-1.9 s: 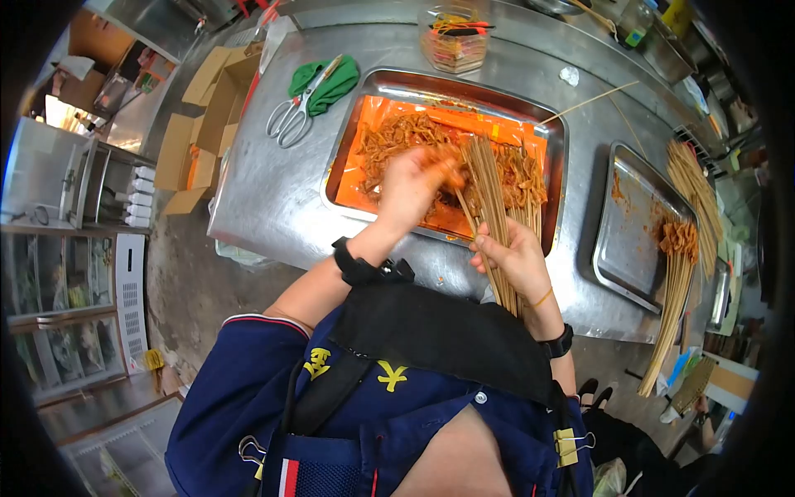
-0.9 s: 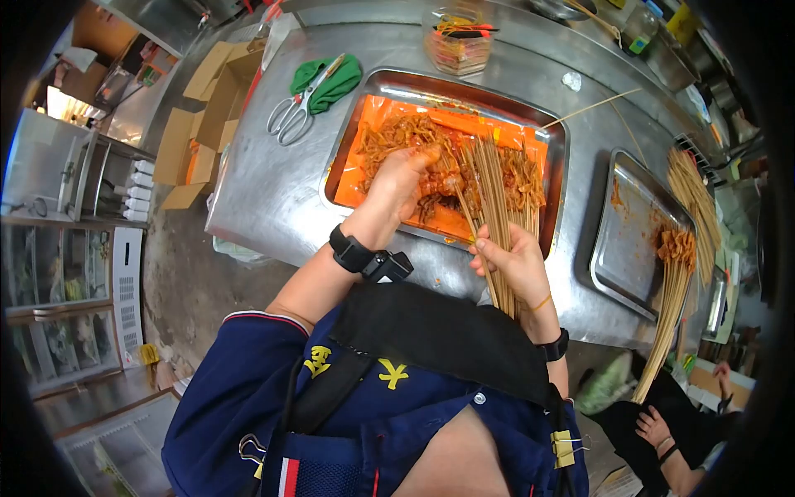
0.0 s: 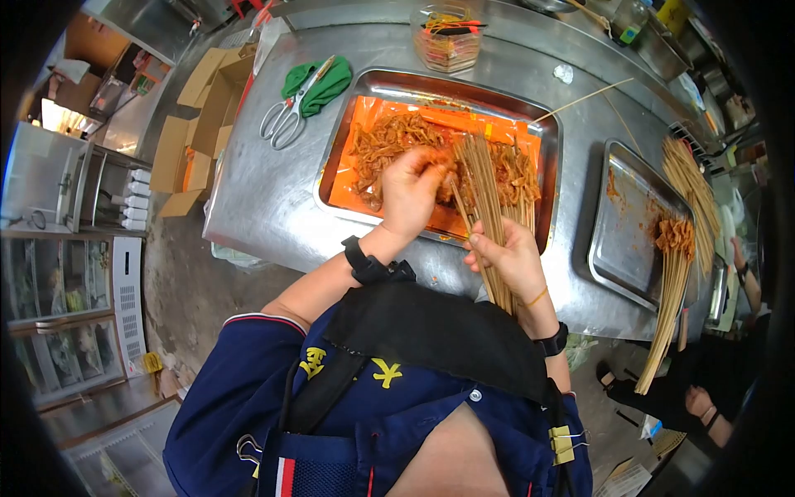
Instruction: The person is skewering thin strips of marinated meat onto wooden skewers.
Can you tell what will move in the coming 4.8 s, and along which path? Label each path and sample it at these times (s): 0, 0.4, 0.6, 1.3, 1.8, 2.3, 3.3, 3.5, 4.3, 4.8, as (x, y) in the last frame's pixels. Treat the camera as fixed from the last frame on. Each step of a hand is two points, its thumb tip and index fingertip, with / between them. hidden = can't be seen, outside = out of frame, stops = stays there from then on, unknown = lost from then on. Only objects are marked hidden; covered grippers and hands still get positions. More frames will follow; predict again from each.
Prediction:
marinated meat strip: (445, 163) (457, 179) (460, 184) hidden hidden hidden hidden hidden hidden hidden
marinated meat strip: hidden hidden hidden hidden hidden (384, 151) (404, 154) (409, 152) (425, 157) (434, 164)
left hand: (446, 170)/(451, 162) (453, 167)/(454, 163) (456, 167)/(452, 156) (449, 164)/(456, 169) (447, 170)/(458, 171) (386, 154)/(390, 145) (405, 149)/(410, 144) (410, 142)/(415, 133) (428, 154)/(432, 149) (433, 159)/(438, 148)

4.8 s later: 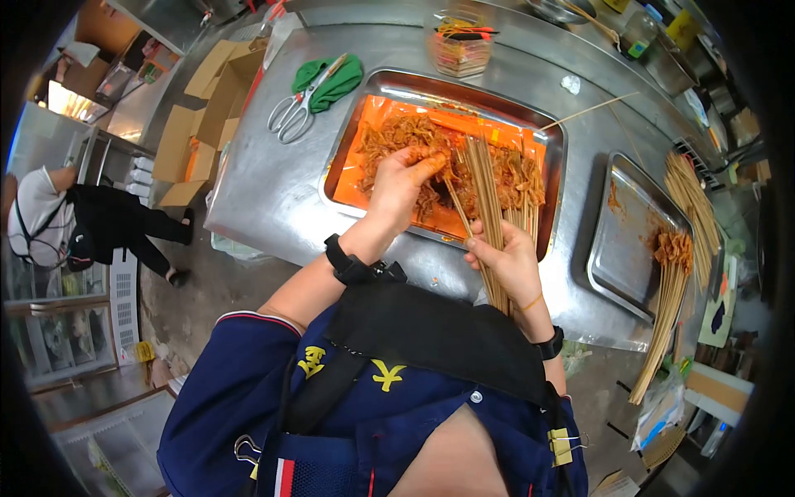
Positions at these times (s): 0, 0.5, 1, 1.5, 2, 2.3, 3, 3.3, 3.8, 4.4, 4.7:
marinated meat strip: (441, 165) (434, 154) (442, 168) (437, 158) (442, 160) (448, 167) (462, 186) (462, 194) hidden hidden hidden
left hand: (441, 159)/(446, 149) (428, 138)/(430, 130) (442, 159)/(450, 154) (424, 139)/(431, 134) (437, 150)/(439, 136) (444, 162)/(451, 153) (451, 165)/(448, 147) (461, 179)/(464, 175) (454, 172)/(451, 175) stops
right hand: (471, 239)/(473, 231) (471, 240)/(474, 230) (472, 241)/(474, 230) (474, 240)/(474, 230) (474, 240)/(475, 229) (475, 239)/(477, 229) (476, 236)/(478, 227) (487, 231)/(487, 225) (474, 234)/(468, 233) stops

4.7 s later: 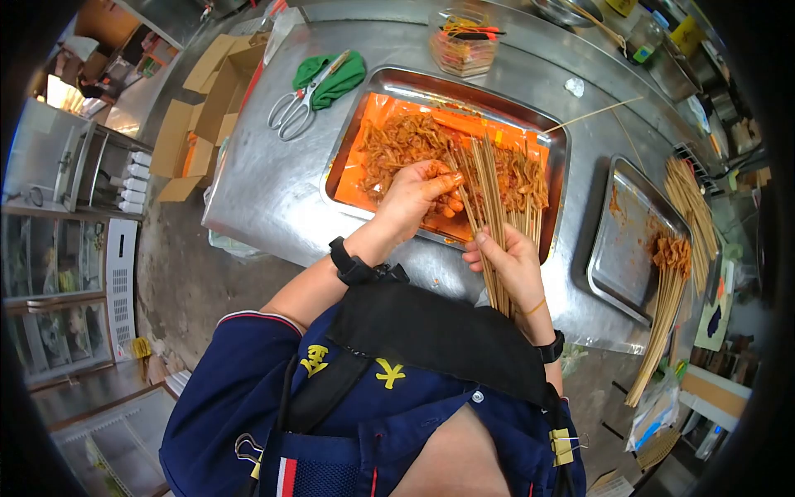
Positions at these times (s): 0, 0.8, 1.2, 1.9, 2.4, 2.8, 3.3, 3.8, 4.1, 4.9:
marinated meat strip: hidden hidden hidden (397, 177) (413, 157) (425, 152) (433, 153) (443, 163) stops
left hand: (455, 176)/(457, 178) (451, 169)/(453, 164) (383, 156)/(384, 149) (403, 176)/(401, 172) (411, 149)/(415, 146) (418, 142)/(424, 143) (431, 147)/(437, 146) (440, 155)/(441, 149) (433, 143)/(434, 137) (428, 147)/(436, 145)
right hand: (482, 233)/(476, 234) (490, 240)/(490, 236) (491, 226)/(493, 224) (489, 230)/(491, 225) (478, 236)/(479, 231) stops

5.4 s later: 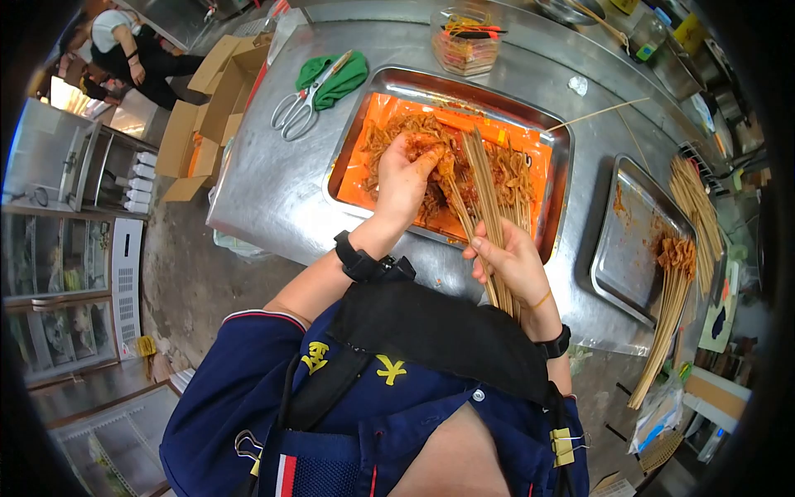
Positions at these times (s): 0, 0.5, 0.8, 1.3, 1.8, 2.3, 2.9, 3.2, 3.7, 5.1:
marinated meat strip: (442, 160) (462, 190) (457, 185) (460, 189) hidden hidden hidden hidden hidden hidden
marinated meat strip: hidden hidden hidden hidden hidden hidden (377, 149) (383, 150) (412, 142) (432, 166)
left hand: (439, 149)/(439, 136) (460, 186)/(462, 181) (453, 172)/(452, 163) (458, 170)/(451, 162) (451, 169)/(456, 172) (442, 178)/(447, 170) (369, 153)/(369, 140) (387, 149)/(391, 149) (414, 138)/(424, 136) (428, 161)/(436, 160)

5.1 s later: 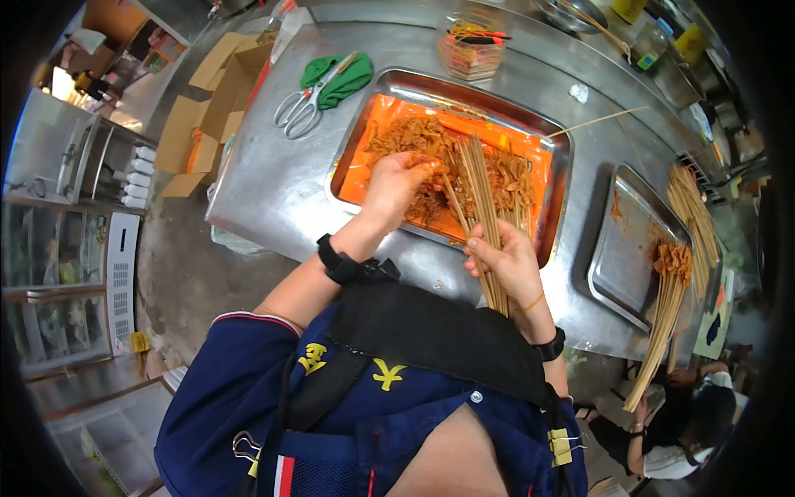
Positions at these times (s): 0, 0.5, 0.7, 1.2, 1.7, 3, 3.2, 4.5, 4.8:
marinated meat strip: (436, 168) (415, 140) (419, 141) (421, 142) (427, 153) (433, 162) (444, 179) (434, 159) (439, 163)
left hand: (433, 162)/(440, 162) (412, 131)/(417, 127) (415, 132)/(420, 130) (421, 132)/(426, 128) (427, 151)/(433, 145) (425, 146)/(434, 144) (440, 168)/(451, 164) (423, 144)/(429, 133) (426, 157)/(436, 147)

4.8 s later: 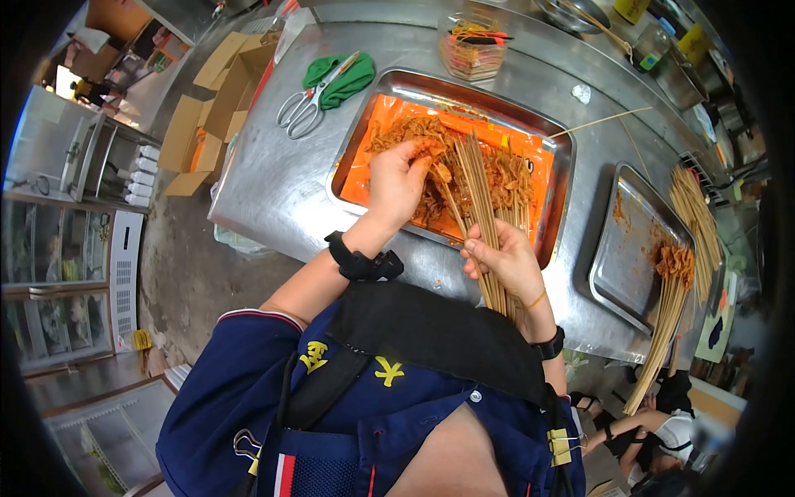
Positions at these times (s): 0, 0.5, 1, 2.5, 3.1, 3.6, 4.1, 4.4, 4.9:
bundle of wooden skewers: (484, 220) (488, 220) (487, 221) (496, 222) (493, 220) (484, 224) (485, 233) (494, 239) (482, 224)
marinated meat strip: (439, 163) (443, 174) (437, 166) (459, 191) (457, 195) hidden hidden hidden hidden
left hand: (426, 157)/(436, 147) (435, 157)/(444, 150) (425, 141)/(432, 134) (457, 201)/(465, 195) (451, 175)/(454, 176) (451, 168)/(453, 164) (446, 175)/(452, 168) (440, 174)/(447, 168) (434, 157)/(441, 145)
right hand: (469, 241)/(471, 235) (472, 240)/(473, 235) (471, 241)/(473, 234) (479, 236)/(480, 231) (478, 237)/(479, 232) (470, 240)/(468, 241) (478, 242)/(476, 241) (486, 243)/(484, 242) (474, 242)/(473, 234)

